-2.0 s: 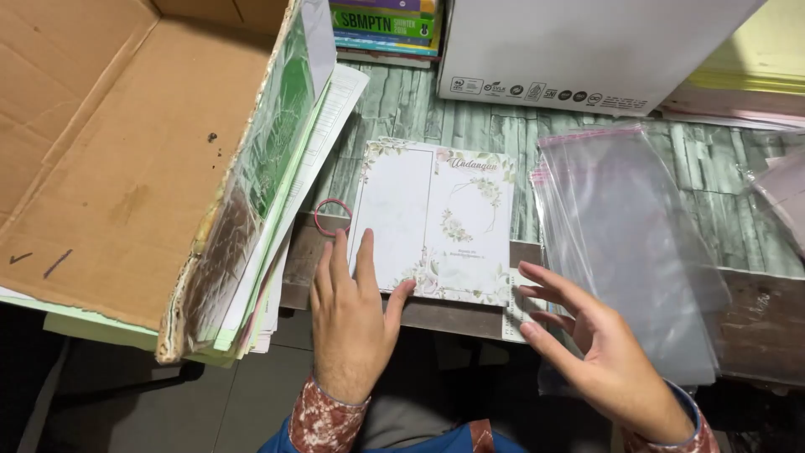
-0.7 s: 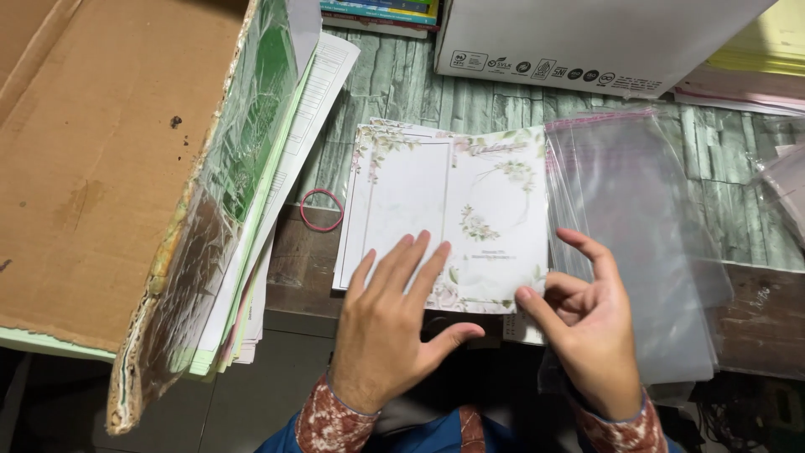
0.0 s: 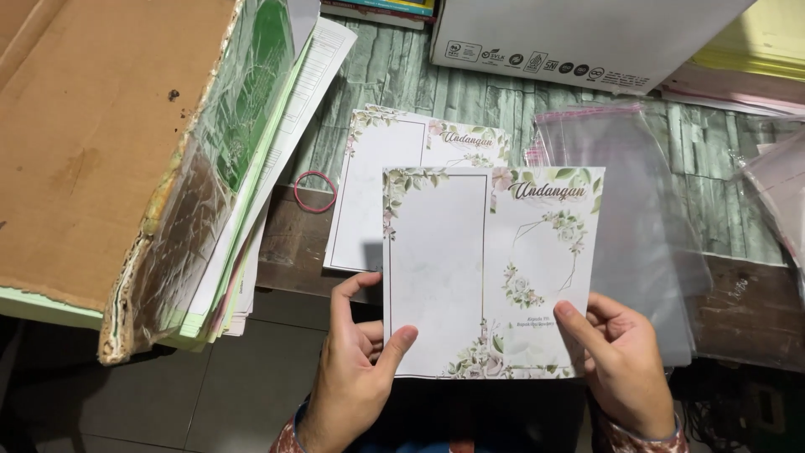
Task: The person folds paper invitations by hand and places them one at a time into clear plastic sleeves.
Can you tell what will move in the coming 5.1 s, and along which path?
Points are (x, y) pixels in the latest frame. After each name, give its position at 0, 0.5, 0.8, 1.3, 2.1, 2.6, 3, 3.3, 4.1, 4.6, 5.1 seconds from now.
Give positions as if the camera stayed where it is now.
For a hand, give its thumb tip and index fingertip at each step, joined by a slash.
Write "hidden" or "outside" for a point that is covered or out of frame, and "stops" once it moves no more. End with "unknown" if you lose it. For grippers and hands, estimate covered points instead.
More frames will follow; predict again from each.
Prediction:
white floral invitation card: (489, 273) (474, 270) (740, 149) (485, 267) (473, 264) (480, 250) (476, 282) (477, 303) (536, 373) (533, 377) (532, 384)
left hand: (412, 328)/(380, 281) (404, 315)/(376, 264) (392, 274)/(345, 224) (402, 260)/(422, 230) (472, 253)/(476, 178) (476, 279)/(483, 190) (480, 312)/(470, 195) (493, 263)/(487, 253) (530, 357)/(514, 326) (509, 354)/(501, 338) (511, 350)/(519, 320)
right hand: (561, 305)/(578, 337) (554, 300)/(552, 299) (703, 254)/(712, 296) (560, 329)/(529, 315) (547, 305)/(552, 290) (546, 264)/(564, 250) (545, 308)/(567, 273) (552, 303)/(585, 265) (543, 309)/(594, 306) (561, 323)/(563, 340) (556, 338)/(564, 351)

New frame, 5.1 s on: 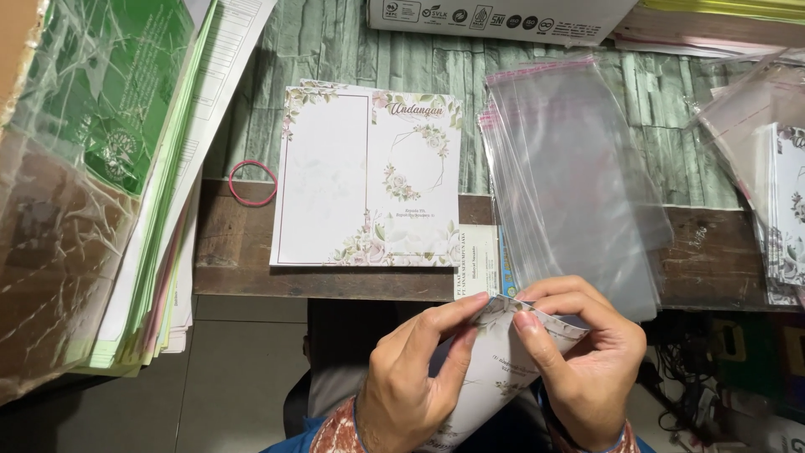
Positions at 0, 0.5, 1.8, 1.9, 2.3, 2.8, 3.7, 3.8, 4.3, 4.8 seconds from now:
white floral invitation card: (497, 365) (497, 367) (494, 369) (494, 367) (482, 353) (487, 353) (489, 362) stops
left hand: (473, 332)/(478, 299) (475, 334)/(487, 307) (474, 350)/(489, 319) (471, 348)/(489, 321) (452, 327)/(466, 307) (467, 341)/(482, 313) (475, 349)/(486, 317) (471, 350)/(488, 319) (476, 349)/(490, 322) (464, 347)/(498, 321)
right hand: (521, 312)/(530, 324) (515, 315)/(522, 335) (507, 323)/(507, 331) (505, 325)/(505, 333) (516, 334)/(530, 325) (512, 329)/(509, 338) (511, 328)/(509, 342) (511, 328)/(507, 342) (511, 327)/(511, 342) (507, 320)/(503, 330)

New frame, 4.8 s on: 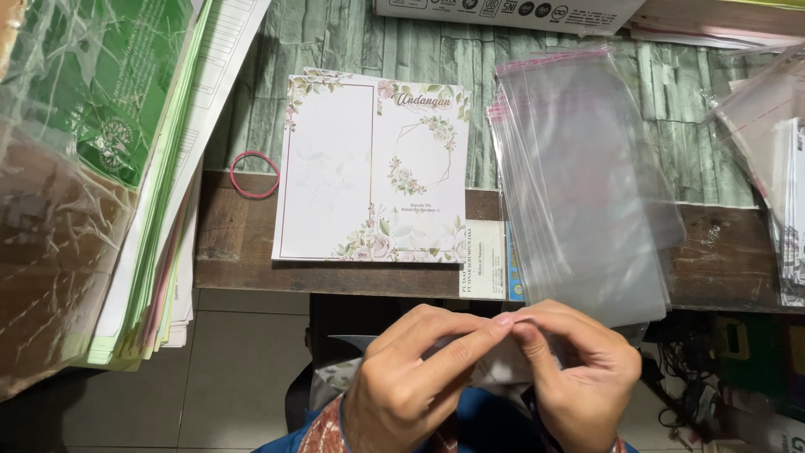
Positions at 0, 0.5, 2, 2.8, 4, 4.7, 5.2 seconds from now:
white floral invitation card: (497, 365) (514, 330) (515, 313) (515, 312) (435, 225) (404, 203) (402, 199)
left hand: (471, 347)/(506, 321) (446, 335)/(455, 303) (433, 302)/(421, 260) (431, 306)/(432, 281) (347, 221)/(352, 201) (350, 205)/(357, 207) (439, 243)/(381, 193)
right hand: (514, 318)/(509, 329) (637, 280)/(625, 278) (649, 274)/(631, 272) (644, 273)/(632, 274) (503, 167)/(511, 163) (472, 149)/(477, 144) (467, 147)/(477, 152)

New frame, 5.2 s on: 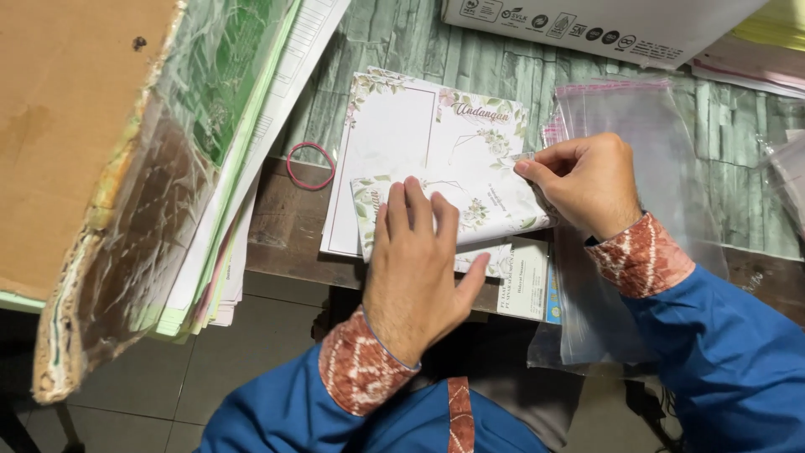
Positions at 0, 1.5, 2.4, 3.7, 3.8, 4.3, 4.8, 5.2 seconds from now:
left hand: (486, 255)/(436, 199) (480, 253)/(477, 197) (471, 272)/(478, 188) (489, 283)/(479, 187) stops
right hand: (519, 163)/(528, 169) (522, 159)/(530, 165) (469, 297)/(459, 252) (503, 249)/(499, 241) (504, 243)/(503, 243) (526, 231)/(532, 252) (543, 234)/(555, 256) (537, 228)/(542, 253)

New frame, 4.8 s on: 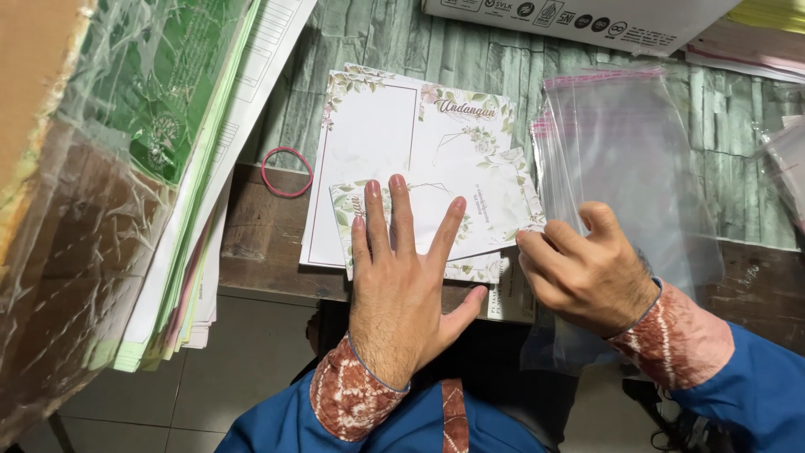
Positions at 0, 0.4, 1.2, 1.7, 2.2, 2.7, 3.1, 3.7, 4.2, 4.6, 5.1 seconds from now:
white floral invitation card: (438, 211) (436, 211) (438, 210) (435, 213) (432, 214) (434, 211) (467, 179) (467, 181) (468, 183) (475, 185) (475, 188)
left hand: (484, 290)/(463, 192) (483, 289)/(462, 192) (485, 288)/(464, 191) (508, 240)/(456, 198) (442, 263)/(461, 211) (455, 282)/(461, 212) (515, 285)/(499, 214) (451, 290)/(385, 220) (484, 307)/(414, 219) (459, 292)/(367, 224) (446, 299)/(395, 229)
right hand: (532, 240)/(545, 261) (526, 232)/(532, 258) (571, 242)/(559, 228) (525, 224)/(537, 248) (523, 224)/(533, 244) (525, 221)/(538, 241) (550, 211)/(563, 232) (548, 213)/(563, 234) (552, 217)/(569, 239) stops

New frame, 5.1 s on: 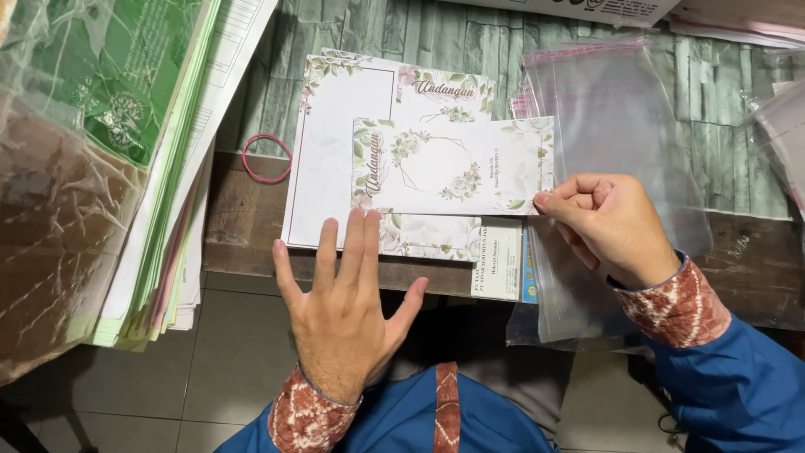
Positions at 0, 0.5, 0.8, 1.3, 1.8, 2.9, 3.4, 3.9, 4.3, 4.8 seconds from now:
white floral invitation card: (453, 166) (448, 168) (448, 169) (445, 171) (444, 182) (552, 224) (545, 239) (529, 243) (568, 312) (691, 312)
left hand: (426, 277)/(372, 208) (409, 278)/(388, 208) (446, 283)/(400, 203) (405, 280)/(346, 209) (448, 292)/(439, 278) (440, 269)/(439, 271) (463, 301)/(461, 304) (434, 311)/(430, 321) (482, 306)/(468, 301) (642, 193)/(630, 161)
right hand: (537, 197)/(551, 221) (408, 265)/(403, 209) (443, 271)/(435, 217) (494, 252)/(490, 200) (482, 257)/(490, 259) (587, 269)/(583, 304) (480, 293)/(492, 332) (631, 298)/(635, 323) (775, 360)/(678, 284) (712, 341)/(699, 299)

